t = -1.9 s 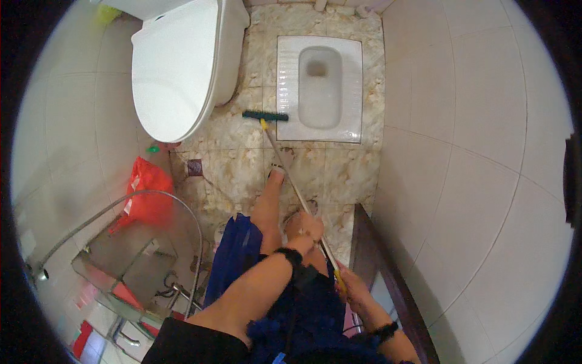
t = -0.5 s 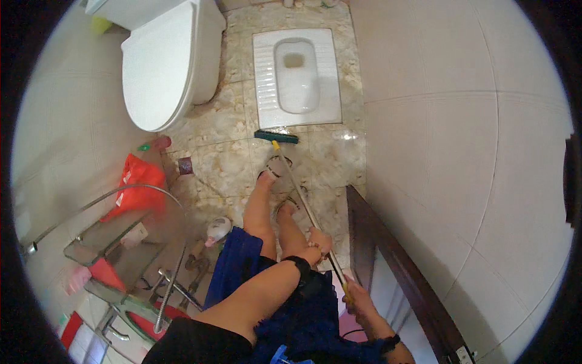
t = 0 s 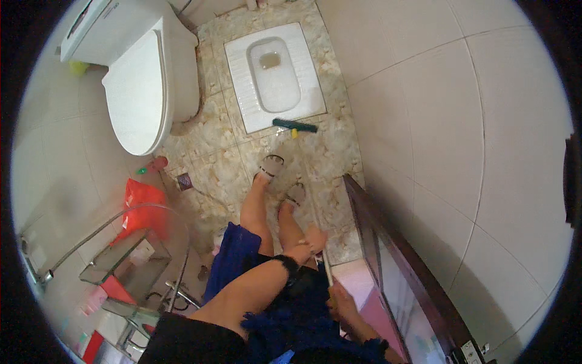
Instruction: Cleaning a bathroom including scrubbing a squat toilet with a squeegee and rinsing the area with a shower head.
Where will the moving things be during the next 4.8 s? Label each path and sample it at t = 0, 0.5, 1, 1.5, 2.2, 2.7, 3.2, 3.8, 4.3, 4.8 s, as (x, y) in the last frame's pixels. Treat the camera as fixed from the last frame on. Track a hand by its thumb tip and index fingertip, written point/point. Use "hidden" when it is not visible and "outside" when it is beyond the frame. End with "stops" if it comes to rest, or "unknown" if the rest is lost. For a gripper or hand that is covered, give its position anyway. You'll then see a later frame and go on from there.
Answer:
long-handled green and yellow floor scrub brush: (312, 207) (339, 192) (310, 200) (325, 186) (303, 108) (294, 87) (290, 82) (283, 85) (288, 84) (314, 142)
left hand: (325, 235)/(315, 229) (345, 227)/(337, 228) (326, 232)/(319, 232) (332, 222)/(325, 217) (312, 158)/(307, 158) (317, 133)/(312, 134) (310, 126)/(296, 123) (292, 125)/(277, 125) (290, 125)/(279, 112) (307, 164)/(306, 166)
right hand: (335, 288)/(333, 279) (348, 282)/(349, 272) (342, 280)/(341, 271) (346, 276)/(342, 268) (327, 195)/(319, 191) (328, 183)/(316, 178) (305, 163)/(296, 159) (246, 138)/(243, 139) (260, 146)/(269, 151) (307, 243)/(302, 235)

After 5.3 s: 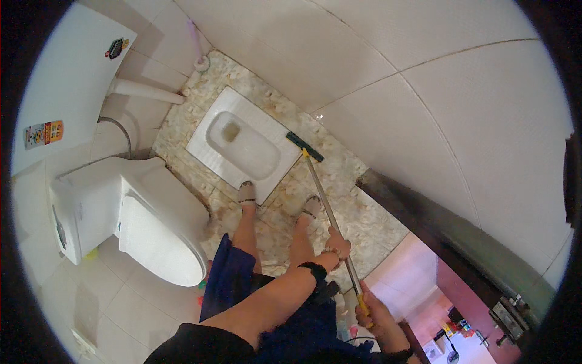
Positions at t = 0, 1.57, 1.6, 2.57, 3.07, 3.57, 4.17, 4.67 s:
long-handled green and yellow floor scrub brush: (329, 214) (261, 162) (273, 166) (252, 156) (257, 162) (213, 182) (229, 156) (280, 150)
left hand: (342, 235)/(330, 231) (282, 190)/(281, 185) (279, 187)/(279, 182) (283, 181)/(269, 175) (270, 185)/(261, 182) (261, 206)/(254, 202) (251, 172)/(239, 169) (297, 177)/(284, 168)
right hand: (367, 293)/(363, 284) (318, 238)/(312, 230) (321, 242)/(315, 234) (291, 232)/(287, 225) (285, 232)/(284, 225) (271, 243)/(270, 238) (279, 213)/(280, 210) (306, 234)/(302, 223)

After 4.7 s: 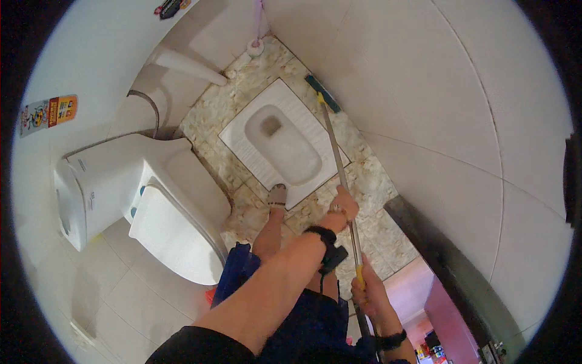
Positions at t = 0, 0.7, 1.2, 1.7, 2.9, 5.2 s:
long-handled green and yellow floor scrub brush: (342, 175) (325, 148) (320, 133) (292, 113) (339, 170) (348, 172)
left hand: (348, 201)/(335, 189) (335, 186)/(316, 161) (320, 156)/(300, 132) (299, 148)/(289, 122) (347, 216)/(330, 187) (358, 214)/(351, 206)
right hand: (362, 270)/(355, 256) (349, 229)/(343, 220) (333, 203)/(327, 193) (319, 186)/(313, 178) (355, 259)/(349, 252) (373, 255)/(369, 246)

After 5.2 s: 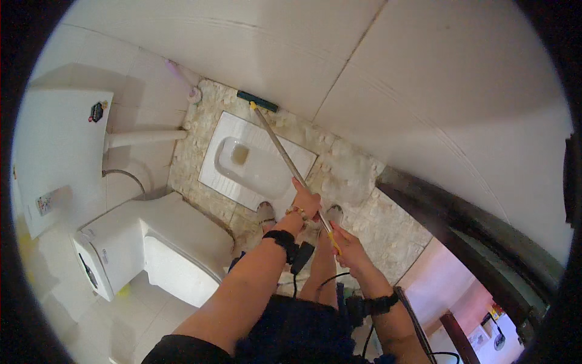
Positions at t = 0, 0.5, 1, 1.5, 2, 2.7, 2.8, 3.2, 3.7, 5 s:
long-handled green and yellow floor scrub brush: (292, 167) (286, 165) (295, 183) (300, 199) (285, 188) (266, 189) (268, 194) (265, 190) (248, 200) (220, 182)
left hand: (326, 204)/(318, 199) (331, 207)/(310, 190) (333, 220)/(305, 206) (325, 235)/(300, 221) (312, 223)/(287, 207) (301, 227)/(276, 207) (303, 229)/(275, 211) (303, 220)/(275, 207) (286, 223)/(257, 210) (255, 204)/(238, 196)
right hand: (341, 242)/(339, 233) (341, 240)/(340, 229) (346, 261)/(346, 252) (343, 274)/(344, 267) (325, 260)/(325, 251) (310, 266)/(312, 254) (314, 268)/(315, 259) (308, 256)/(311, 248) (295, 259)/(297, 250) (264, 229)/(266, 220)

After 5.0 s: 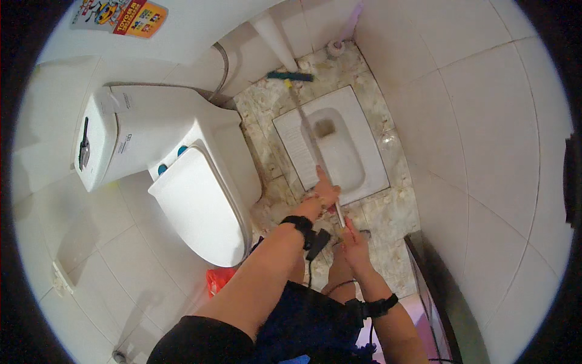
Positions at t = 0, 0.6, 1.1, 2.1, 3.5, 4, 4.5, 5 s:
long-handled green and yellow floor scrub brush: (316, 153) (295, 200) (278, 195) (269, 174) (265, 191) (274, 167) (275, 194) (271, 206)
left hand: (333, 197)/(319, 176) (328, 242)/(314, 235) (303, 213)/(300, 214) (285, 185)/(292, 203) (272, 217)/(268, 220) (289, 174)/(292, 185) (280, 193)/(285, 206) (274, 202)/(279, 216)
right hand: (344, 232)/(343, 222) (349, 283)/(348, 271) (334, 275)/(327, 272) (315, 250)/(312, 243) (309, 258)/(306, 252) (319, 237)/(320, 227) (335, 278)/(332, 271) (350, 295)/(346, 280)

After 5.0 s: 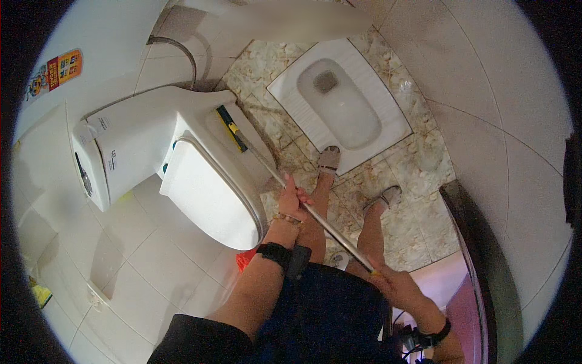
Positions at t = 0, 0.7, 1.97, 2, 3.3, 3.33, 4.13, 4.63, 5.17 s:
long-handled green and yellow floor scrub brush: (277, 178) (294, 160) (286, 183) (284, 189) (269, 168) (268, 164) (299, 197) (296, 172) (316, 203)
left hand: (287, 173)/(294, 188) (299, 154)/(302, 165) (300, 176)/(298, 186) (301, 183)/(301, 194) (274, 167)/(278, 178) (272, 162)/(276, 172) (307, 201)/(313, 208) (309, 181)/(312, 183) (325, 205)/(331, 210)
right hand: (373, 276)/(370, 256) (380, 240)/(376, 222) (371, 267)/(369, 246) (382, 276)/(378, 257) (343, 275)/(344, 252) (338, 267)/(340, 244) (366, 287)/(367, 268) (353, 256)/(358, 235) (383, 292)/(385, 268)

